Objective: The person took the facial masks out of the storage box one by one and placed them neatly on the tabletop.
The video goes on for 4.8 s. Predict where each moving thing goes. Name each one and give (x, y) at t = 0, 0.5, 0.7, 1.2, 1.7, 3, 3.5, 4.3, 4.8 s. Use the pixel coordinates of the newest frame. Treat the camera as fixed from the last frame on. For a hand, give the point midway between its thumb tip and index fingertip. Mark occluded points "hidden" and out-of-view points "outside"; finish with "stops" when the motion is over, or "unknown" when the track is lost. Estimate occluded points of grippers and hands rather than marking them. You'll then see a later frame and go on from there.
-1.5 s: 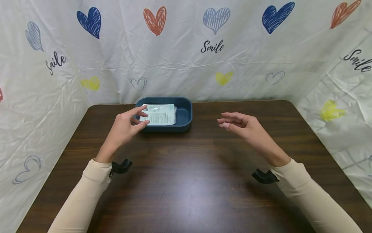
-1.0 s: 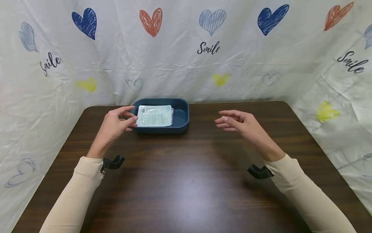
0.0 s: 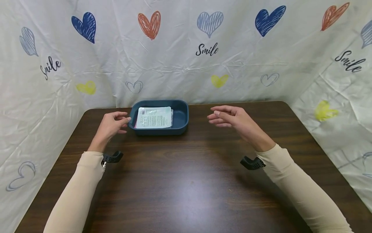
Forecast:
right hand: (219, 111) (214, 110) (212, 109) (205, 109) (196, 108) (173, 106) (168, 108) (168, 109) (171, 107)

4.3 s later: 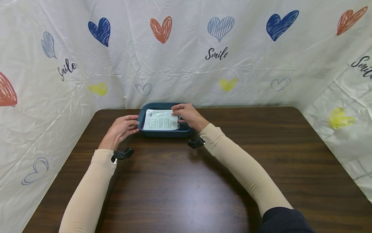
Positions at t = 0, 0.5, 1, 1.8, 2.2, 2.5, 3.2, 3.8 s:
pale green facial mask packet: (162, 120) (160, 119) (159, 119) (166, 116) (173, 114) (179, 112) (191, 111) (200, 110)
right hand: (176, 112) (179, 109) (174, 114) (179, 111) (188, 108) (194, 106) (208, 105) (219, 104)

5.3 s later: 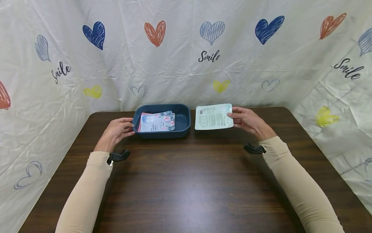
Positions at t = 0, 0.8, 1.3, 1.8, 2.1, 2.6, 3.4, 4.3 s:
pale green facial mask packet: (214, 116) (208, 123) (208, 124) stops
right hand: (232, 112) (226, 117) (228, 118) (231, 117) (229, 116) (218, 116) (202, 113) (185, 110)

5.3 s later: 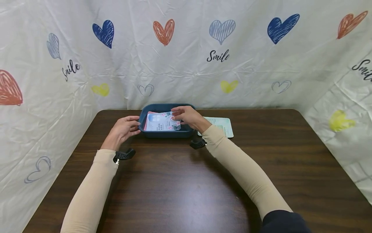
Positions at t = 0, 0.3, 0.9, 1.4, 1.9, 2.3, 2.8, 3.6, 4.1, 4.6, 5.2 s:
blue floral facial mask packet: (163, 122) (163, 121) (162, 121) (161, 119) (164, 117) (172, 114) (182, 113) (201, 113) (211, 114) (222, 117) (236, 118)
right hand: (176, 114) (177, 114) (179, 114) (176, 116) (181, 113) (189, 112) (200, 110) (220, 110) (230, 112) (242, 115) (256, 117)

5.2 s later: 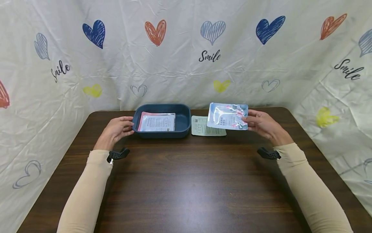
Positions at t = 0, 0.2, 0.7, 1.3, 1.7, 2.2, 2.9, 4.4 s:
blue floral facial mask packet: (228, 116) (231, 116) (238, 118) (245, 121) (246, 124) (245, 126) stops
right hand: (247, 115) (250, 116) (258, 116) (265, 119) (265, 121) (266, 120) (252, 113) (204, 104)

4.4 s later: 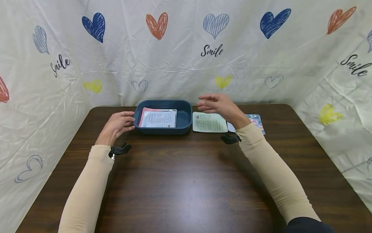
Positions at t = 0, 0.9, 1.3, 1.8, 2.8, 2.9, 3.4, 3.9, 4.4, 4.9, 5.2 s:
right hand: (206, 100) (186, 102) (179, 104) (176, 104) (173, 110) (173, 109) (174, 110) (172, 111) (169, 115) (174, 109) (177, 108)

